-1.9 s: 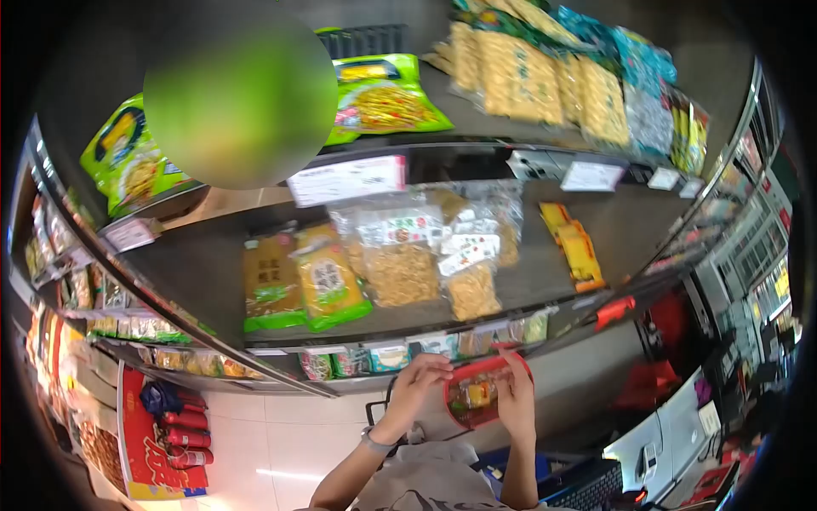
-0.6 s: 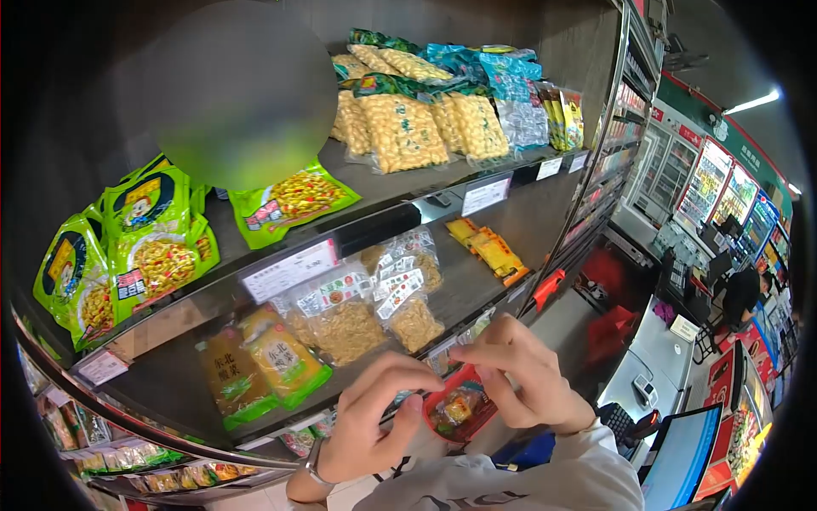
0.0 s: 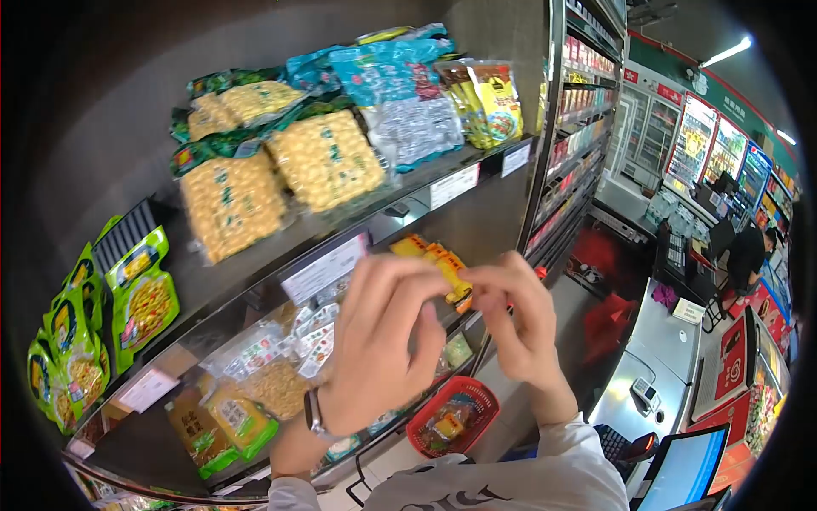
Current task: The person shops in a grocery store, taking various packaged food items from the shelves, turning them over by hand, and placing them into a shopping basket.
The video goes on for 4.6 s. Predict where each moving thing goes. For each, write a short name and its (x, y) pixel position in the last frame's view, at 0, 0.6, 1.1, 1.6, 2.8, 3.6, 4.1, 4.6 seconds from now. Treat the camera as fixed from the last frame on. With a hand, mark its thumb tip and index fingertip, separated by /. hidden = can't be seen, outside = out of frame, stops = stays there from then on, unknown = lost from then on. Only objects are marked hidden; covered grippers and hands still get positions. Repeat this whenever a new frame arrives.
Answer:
yellow soybean paste pouch: (497, 102) (497, 102) (497, 102) (497, 102) (497, 102) (524, 117) (526, 236) (504, 269)
left hand: (425, 303)/(440, 289) (465, 182)/(468, 153) (452, 188)/(464, 162) (457, 187)/(461, 167) (501, 111)/(485, 99) (534, 108)/(517, 113) (521, 240)/(518, 246) (516, 271)/(495, 264)
right hand: (490, 299)/(469, 272) (565, 236)/(562, 230) (474, 291)/(469, 287) (470, 323)/(457, 312) (565, 199)/(561, 202) (564, 210)/(553, 193) (548, 259)/(532, 245) (534, 289)/(521, 274)

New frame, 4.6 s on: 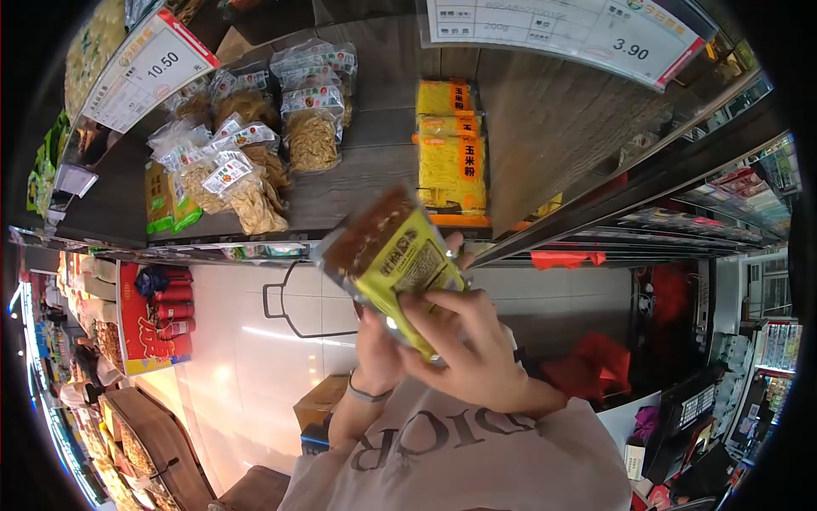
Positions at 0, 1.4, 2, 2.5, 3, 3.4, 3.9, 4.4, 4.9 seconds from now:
yellow soybean paste pouch: (393, 268) (397, 319) (380, 326) (362, 301) hidden hidden hidden hidden hidden
left hand: (361, 308)/(426, 233) (338, 313)/(392, 292) (342, 320)/(374, 310) (340, 319)/(348, 314) (331, 424)/(353, 388) unknown
right hand: (424, 339)/(412, 307) (420, 392)/(398, 350) (400, 330)/(401, 318) (415, 313)/(414, 281) (442, 322)/(436, 281) (575, 337)/(620, 278) unknown

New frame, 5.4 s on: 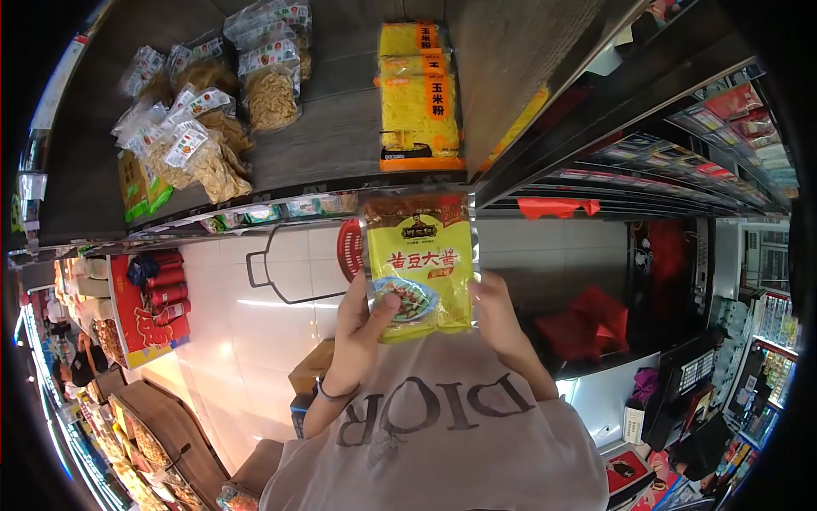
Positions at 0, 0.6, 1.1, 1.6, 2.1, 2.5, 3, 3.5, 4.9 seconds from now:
yellow soybean paste pouch: (419, 264) (436, 258) (391, 266) (406, 274) (383, 300) (369, 291) (355, 283) hidden hidden
yellow and orange corn noodle pack: (420, 123) (420, 123) (420, 123) (420, 123) (420, 123) (420, 123) (420, 123) (420, 123) (400, 211)
left hand: (397, 296)/(394, 265) (400, 278)/(375, 240) (366, 249)/(399, 238) (373, 260)/(383, 253) (355, 271)/(404, 258) (319, 276)/(360, 252) (317, 287)/(335, 270) (341, 233)/(336, 215) (348, 237)/(353, 202)
right hand: (462, 283)/(442, 274) (476, 249)/(428, 246) (434, 256)/(456, 215) (420, 294)/(416, 262) (400, 294)/(386, 258) (389, 295)/(391, 265) (370, 286)/(373, 268) (389, 251)/(387, 239) (460, 247)/(442, 222)

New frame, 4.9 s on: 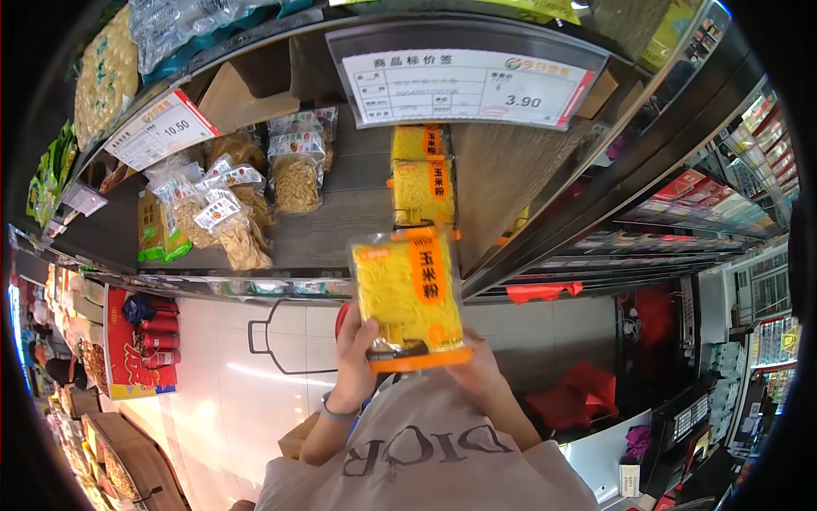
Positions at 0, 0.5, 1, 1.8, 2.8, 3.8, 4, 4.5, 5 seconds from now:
yellow and orange corn noodle pack: (410, 300) (422, 335) (393, 351) (369, 381) (316, 352) (263, 348) (263, 348) hidden hidden
clear bag of pickled beans: (296, 174) (296, 174) (296, 174) (296, 174) (296, 174) (296, 174) (296, 177) (218, 249) (205, 301)
left hand: (371, 318)/(373, 291) (401, 363)/(387, 333) (391, 365)/(401, 346) (352, 362)/(387, 348) (307, 353)/(316, 338) (265, 307)/(265, 301) (262, 319)/(263, 314) (174, 276)/(188, 258) (181, 330)/(190, 297)
right hand: (456, 330)/(442, 309) (447, 337)/(420, 329) (414, 357)/(410, 336) (400, 396)/(386, 366) (352, 352)/(359, 333) (303, 177)/(316, 187) (303, 176)/(316, 175) (251, 227)/(248, 223) (248, 354)/(260, 285)

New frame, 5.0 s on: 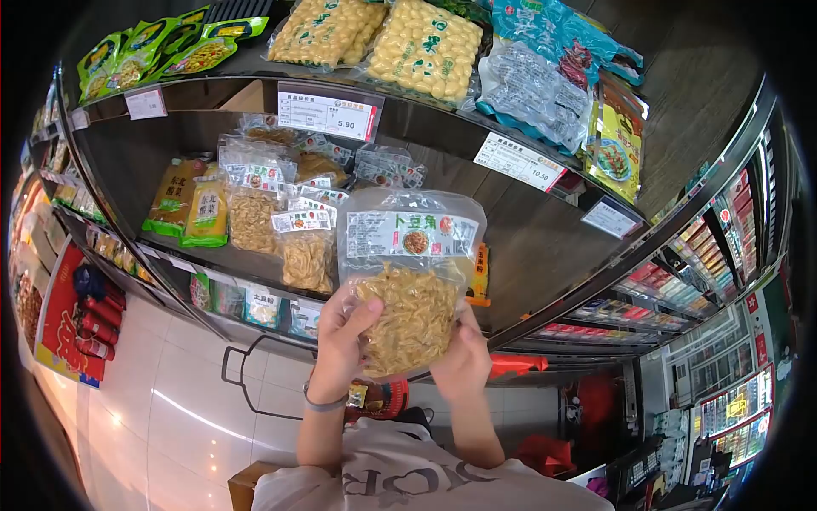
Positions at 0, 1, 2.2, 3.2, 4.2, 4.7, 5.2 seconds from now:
clear bag of pickled beans: (408, 284) (382, 287) (372, 371) (455, 400) (455, 400) hidden hidden
teal bag of braised peanuts: (541, 70) (541, 70) (541, 70) (541, 70) (613, 73) (503, 265) (490, 298)
left hand: (381, 302)/(385, 276) (346, 301)/(373, 280) (350, 377)/(358, 371) (490, 237)/(510, 223) (593, 79)/(545, 14) (470, 327)/(399, 263) (467, 363)/(387, 283)
right hand: (464, 328)/(443, 287) (437, 357)/(462, 308) (398, 400)/(410, 367) (603, 252)/(605, 224) (655, 147)/(661, 146) (558, 350)/(547, 313) (439, 368)/(465, 331)

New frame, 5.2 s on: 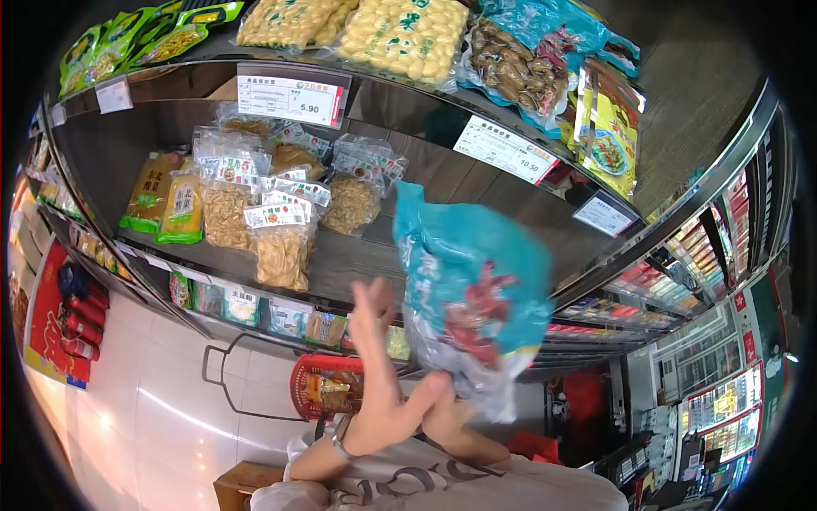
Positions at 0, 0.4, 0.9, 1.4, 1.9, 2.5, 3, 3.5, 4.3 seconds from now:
teal bag of braised peanuts: (472, 300) (362, 302) (368, 306) (402, 293) (358, 288) (373, 310) (417, 318) (418, 315) (359, 343)
left hand: (444, 376)/(356, 286) (293, 320)/(354, 294) (294, 327)/(337, 298) (339, 317)/(338, 258) (347, 336)/(386, 301) (368, 380)/(386, 321) (419, 375)/(415, 323) (426, 361)/(418, 317) (296, 336)/(339, 316)
right hand: (416, 376)/(444, 335) (441, 378)/(446, 344) (442, 352)/(421, 310) (428, 350)/(438, 319) (416, 380)/(430, 351) (412, 386)/(427, 341) (460, 375)/(445, 341) (460, 365)/(446, 334) (449, 381)/(463, 340)

